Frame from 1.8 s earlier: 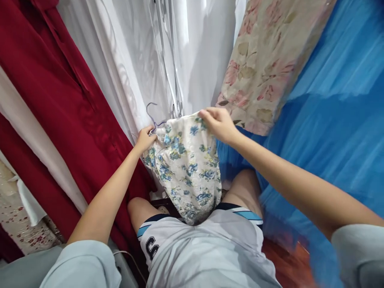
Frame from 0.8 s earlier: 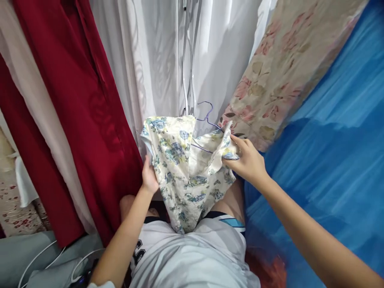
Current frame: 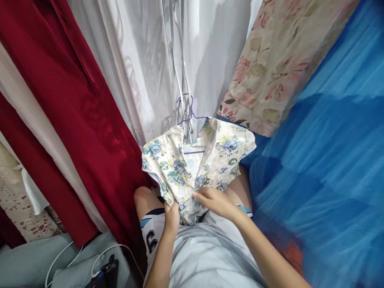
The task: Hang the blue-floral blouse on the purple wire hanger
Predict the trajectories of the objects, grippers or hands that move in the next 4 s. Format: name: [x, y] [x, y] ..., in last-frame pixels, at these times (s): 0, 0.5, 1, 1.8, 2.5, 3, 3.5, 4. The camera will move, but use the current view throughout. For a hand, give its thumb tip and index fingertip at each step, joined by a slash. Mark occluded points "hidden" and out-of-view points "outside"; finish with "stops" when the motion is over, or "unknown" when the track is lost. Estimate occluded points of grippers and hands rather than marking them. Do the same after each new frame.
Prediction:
blue-floral white blouse: [195, 168] [197, 167] [191, 165] [197, 160] [197, 167] [204, 166] [205, 194] [209, 186]
left hand: [177, 196]/[174, 188] [186, 198]/[178, 193] [196, 200]/[204, 199] [175, 118]/[177, 123] [165, 122]/[168, 127] [174, 158]/[175, 161] [210, 162]/[211, 165] [192, 193]/[190, 194]
right hand: [195, 191]/[201, 202] [198, 193]/[202, 207] [201, 140]/[200, 146] [194, 145]/[196, 155] [189, 141]/[194, 147] [218, 152]/[220, 159] [207, 190]/[201, 181] [220, 169]/[216, 167]

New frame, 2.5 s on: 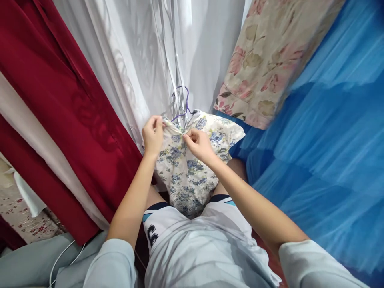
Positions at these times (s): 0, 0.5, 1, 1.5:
blue-floral white blouse: [193, 162] [201, 161] [202, 188] [206, 181]
left hand: [159, 118]/[163, 123] [171, 154]/[173, 158] [206, 157]/[207, 160] [189, 188]/[188, 189]
right hand: [185, 137]/[190, 142] [215, 147]/[217, 153] [204, 185]/[199, 176] [216, 164]/[212, 162]

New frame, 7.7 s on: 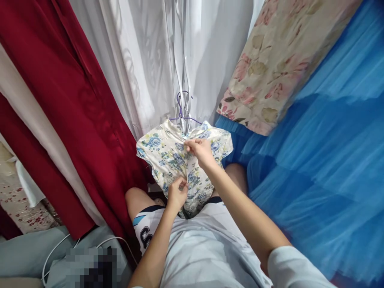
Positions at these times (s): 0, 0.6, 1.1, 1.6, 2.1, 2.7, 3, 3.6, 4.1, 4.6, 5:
blue-floral white blouse: [185, 164] [184, 164] [185, 165] [188, 169] [195, 197] [222, 174] [195, 162] [183, 161] [182, 162] [185, 168] [193, 159]
purple wire hanger: [184, 125] [184, 125] [184, 125] [184, 125] [184, 125] [184, 125] [184, 125] [184, 125] [184, 125] [182, 119] [178, 110]
left hand: [188, 185]/[188, 188] [180, 137]/[182, 132] [168, 123]/[170, 126] [146, 153]/[149, 156] [197, 163]/[198, 166] [198, 185]/[191, 189] [166, 165]/[167, 164] [144, 141]/[146, 140] [147, 127]/[151, 127] [154, 122]/[154, 129] [168, 119]/[165, 124]
right hand: [185, 142]/[188, 150] [184, 137]/[186, 141] [182, 151]/[187, 155] [189, 167]/[192, 173] [190, 183]/[189, 180] [236, 141]/[239, 143] [206, 117]/[208, 123] [198, 126]/[199, 126] [199, 126]/[199, 126] [228, 126]/[219, 138] [233, 105]/[231, 116]

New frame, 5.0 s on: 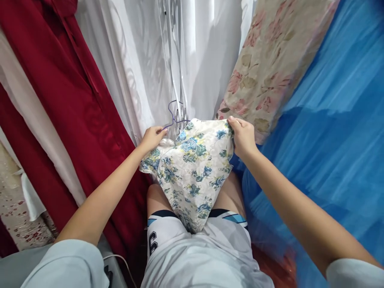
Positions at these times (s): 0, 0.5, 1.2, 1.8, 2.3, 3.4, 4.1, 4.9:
blue-floral white blouse: [192, 170] [148, 223] [188, 171] [191, 181] [192, 177] [198, 173] [194, 176] [194, 176]
purple wire hanger: [175, 126] [143, 162] [201, 129] [191, 141] stops
left hand: [167, 131]/[165, 136] [157, 140]/[161, 141] unknown
right hand: [226, 119]/[226, 128] [185, 192]/[176, 159] [218, 151]/[223, 133] [212, 168]/[206, 147] [195, 190]/[199, 194] [194, 191]/[196, 197] [192, 146]/[194, 150] [193, 174]/[195, 179]

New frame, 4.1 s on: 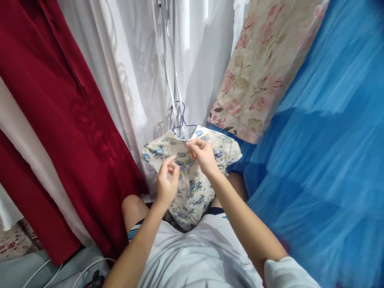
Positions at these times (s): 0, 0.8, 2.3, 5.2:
blue-floral white blouse: [190, 176] [189, 176] [203, 198] hidden
left hand: [180, 170]/[177, 160] [141, 158]/[143, 163] [177, 200]/[171, 200] unknown
right hand: [187, 146]/[189, 150] [188, 174]/[191, 179] [206, 181]/[209, 184] [232, 241]/[203, 228]

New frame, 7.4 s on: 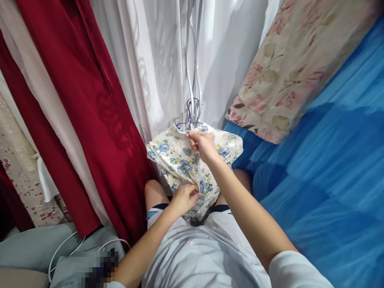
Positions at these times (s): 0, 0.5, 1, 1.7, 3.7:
blue-floral white blouse: [193, 168] [192, 170] [204, 173] [229, 199] hidden
left hand: [197, 191]/[198, 191] [182, 128]/[183, 131] unknown
right hand: [190, 133]/[189, 138] [190, 146]/[192, 150] [199, 167]/[199, 174] [222, 183]/[219, 184] [205, 150]/[192, 155]

